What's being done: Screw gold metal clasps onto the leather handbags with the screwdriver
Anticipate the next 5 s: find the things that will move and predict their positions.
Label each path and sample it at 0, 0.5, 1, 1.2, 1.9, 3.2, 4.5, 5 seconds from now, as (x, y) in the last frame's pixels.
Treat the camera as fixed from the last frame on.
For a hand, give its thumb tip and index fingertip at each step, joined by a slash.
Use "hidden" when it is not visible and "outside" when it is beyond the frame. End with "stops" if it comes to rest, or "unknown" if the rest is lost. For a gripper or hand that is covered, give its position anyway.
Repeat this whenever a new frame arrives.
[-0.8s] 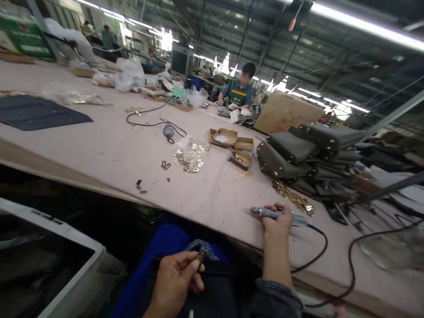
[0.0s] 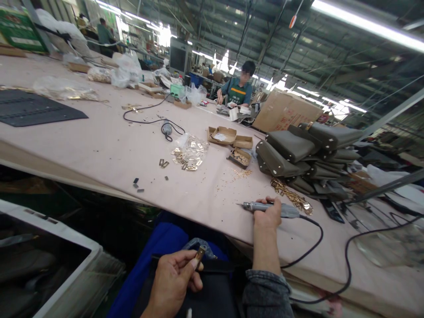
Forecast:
grey electric screwdriver: (273, 209) (273, 210) (275, 212) (281, 217) (257, 245) (244, 283) (271, 209) (272, 210)
black leather handbag: (207, 294) (207, 295) (207, 296) (201, 311) outside (198, 316) (205, 291) (205, 292)
gold metal clasp: (201, 254) (200, 254) (200, 255) (202, 253) (202, 256) (202, 267) (202, 242) (202, 244)
left hand: (203, 258)/(203, 260) (202, 256)/(203, 258) (202, 256)/(202, 260) (205, 257)/(204, 264) (199, 261)/(205, 267) (208, 264)/(207, 276) (206, 251)/(206, 244) (206, 252)/(206, 246)
right hand: (276, 196)/(275, 203) (276, 198)/(276, 203) (279, 199)/(279, 203) (280, 203)/(280, 206) (241, 227)/(241, 236) (212, 303)/(220, 294) (272, 195)/(273, 202) unknown

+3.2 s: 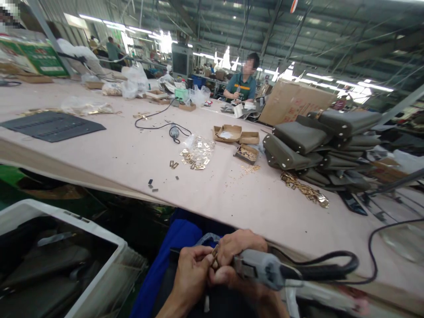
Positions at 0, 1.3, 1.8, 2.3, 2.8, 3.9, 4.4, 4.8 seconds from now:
grey electric screwdriver: (250, 265) (281, 202) (282, 203) (284, 204) stops
black leather handbag: (213, 299) (219, 278) (219, 279) stops
gold metal clasp: (215, 256) (214, 235) stops
left hand: (220, 253)/(219, 265) (218, 242)/(218, 236) stops
right hand: (221, 280)/(229, 274) (282, 188)/(283, 195) unknown

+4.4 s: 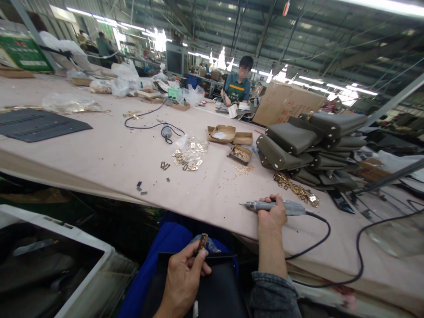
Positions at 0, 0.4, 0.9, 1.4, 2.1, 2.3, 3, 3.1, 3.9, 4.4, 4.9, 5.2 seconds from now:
grey electric screwdriver: (277, 208) (277, 208) (278, 208) (277, 206) (278, 207) (278, 207) (279, 207) (278, 207) (265, 240) (247, 249) (230, 252) (224, 250)
black leather handbag: (207, 290) (207, 290) (206, 291) (206, 291) (206, 291) (206, 291) (205, 292) (205, 292) outside outside outside outside
gold metal clasp: (203, 241) (203, 241) (203, 241) (203, 241) (203, 241) (203, 242) (202, 241) (202, 241) (204, 244) (202, 245) (202, 248) (201, 262)
left hand: (208, 249)/(208, 242) (208, 249)/(208, 242) (208, 249)/(208, 243) (208, 249)/(208, 243) (208, 250)/(208, 243) (207, 250)/(208, 244) (208, 250)/(208, 243) (208, 250)/(208, 243) (204, 250)/(210, 246) (203, 250)/(209, 248) (203, 254)/(211, 255) (203, 259)/(211, 264)

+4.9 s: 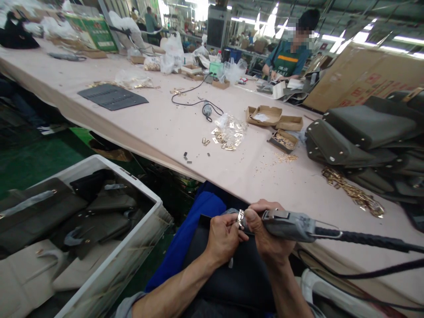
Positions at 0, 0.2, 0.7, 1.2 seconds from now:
grey electric screwdriver: (282, 224) (275, 222) (328, 204) (313, 198)
gold metal clasp: (240, 217) (239, 227) (244, 219) (243, 215)
left hand: (242, 221)/(248, 225) (242, 225)/(249, 232) (241, 225)/(247, 223) (245, 220)/(244, 215)
right hand: (247, 212)/(253, 212) (241, 216)/(248, 214) (319, 187)/(321, 193) (311, 198)/(318, 200)

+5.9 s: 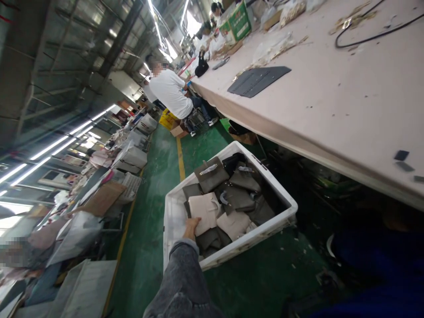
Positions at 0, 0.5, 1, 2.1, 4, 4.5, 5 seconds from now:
cream leather handbag: hidden (202, 211) (286, 282) hidden hidden hidden hidden

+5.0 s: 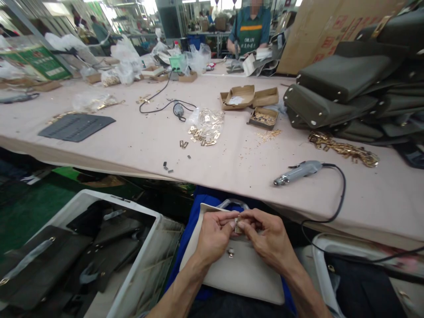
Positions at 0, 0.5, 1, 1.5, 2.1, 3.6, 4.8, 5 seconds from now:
cream leather handbag: (235, 263) (233, 265) (230, 266) (228, 269) (234, 278) (239, 276) stops
left hand: (243, 220)/(242, 213) (240, 222)/(239, 213) (236, 225)/(236, 213) (235, 221)/(236, 214) (236, 223)/(239, 235) (248, 226)/(249, 224) (253, 227)/(245, 223) (253, 233)/(247, 222)
right hand: (242, 222)/(239, 220) (240, 221)/(238, 221) (235, 221)/(233, 222) (241, 225)/(228, 222) (238, 227)/(244, 240) (251, 216)/(254, 234) (244, 211)/(244, 223) (244, 209)/(245, 222)

